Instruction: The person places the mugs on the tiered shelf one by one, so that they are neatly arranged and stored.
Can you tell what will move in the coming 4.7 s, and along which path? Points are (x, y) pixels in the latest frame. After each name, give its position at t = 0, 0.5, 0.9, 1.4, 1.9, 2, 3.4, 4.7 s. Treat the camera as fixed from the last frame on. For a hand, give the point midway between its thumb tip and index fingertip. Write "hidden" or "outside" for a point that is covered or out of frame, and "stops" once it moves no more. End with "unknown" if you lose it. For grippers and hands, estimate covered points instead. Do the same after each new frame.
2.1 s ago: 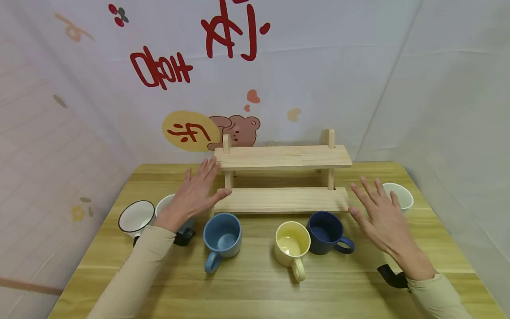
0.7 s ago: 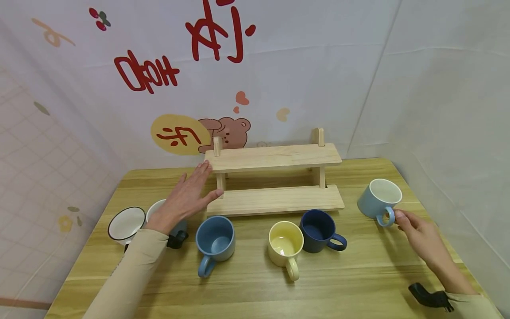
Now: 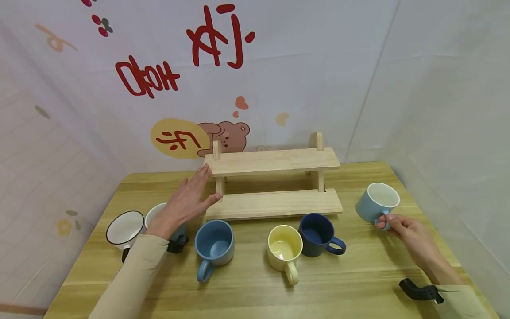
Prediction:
light blue mug with white interior: (378, 204) (381, 192) (369, 175) (343, 156) (322, 147) (320, 147) (312, 146) (312, 146)
right hand: (386, 221) (392, 214) (382, 198) (354, 174) (329, 162) (326, 161) (333, 173) (340, 253)

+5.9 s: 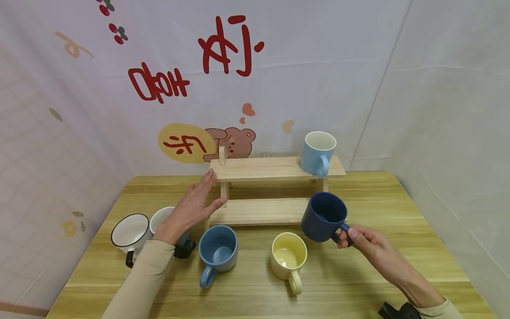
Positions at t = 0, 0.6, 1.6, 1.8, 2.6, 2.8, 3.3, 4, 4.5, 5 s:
navy blue mug: (324, 217) (320, 199) (289, 163) (287, 158) (282, 155) stops
right hand: (348, 240) (339, 225) (296, 180) (291, 174) (282, 166) (280, 165) (277, 167) (314, 202) (323, 221) (323, 226)

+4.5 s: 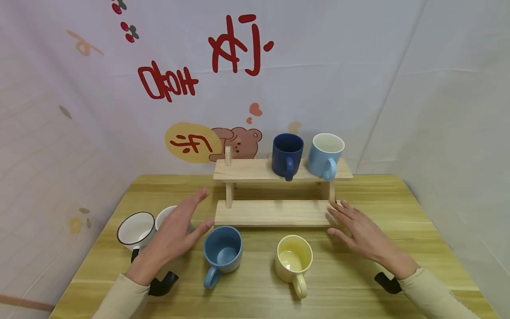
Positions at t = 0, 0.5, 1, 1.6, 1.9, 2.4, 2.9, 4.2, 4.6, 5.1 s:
steel blue mug: (223, 249) (223, 249) (223, 249) (223, 249) (223, 250) (225, 247) (226, 227) (250, 169) (253, 158) (250, 150)
left hand: (209, 208) (202, 234) (197, 256) (209, 278) (217, 282) (210, 278) (212, 261) (252, 194) (254, 181) (252, 168)

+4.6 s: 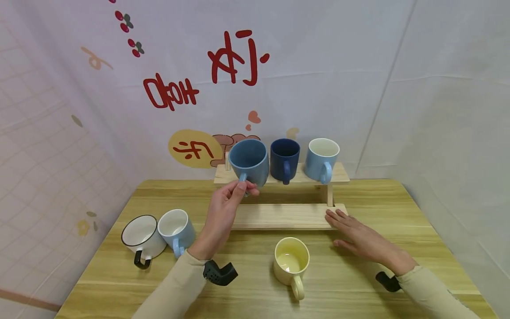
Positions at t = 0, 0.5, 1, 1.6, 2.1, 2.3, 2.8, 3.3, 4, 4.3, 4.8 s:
left hand: (250, 185) (249, 173) (248, 170) (251, 172) (235, 183) (228, 194) (203, 214) (160, 224) (115, 240) (115, 253) (135, 258)

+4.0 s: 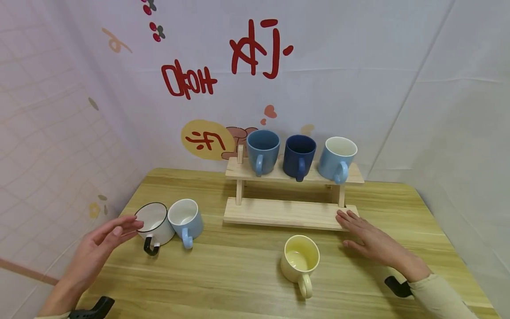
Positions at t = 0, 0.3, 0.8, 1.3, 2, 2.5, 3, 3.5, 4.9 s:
white mug with black rim and handle: (155, 223) (155, 223) (155, 223) (153, 225) (149, 225) (138, 210) (161, 195) (206, 197) (251, 200)
left hand: (125, 226) (124, 239) (143, 246) (150, 245) (135, 245) (121, 239) (140, 227) (185, 223) (241, 219)

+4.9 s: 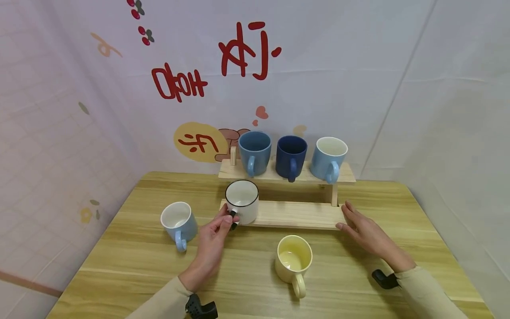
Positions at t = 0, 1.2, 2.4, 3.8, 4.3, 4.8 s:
left hand: (233, 220) (242, 215) (230, 226) unknown

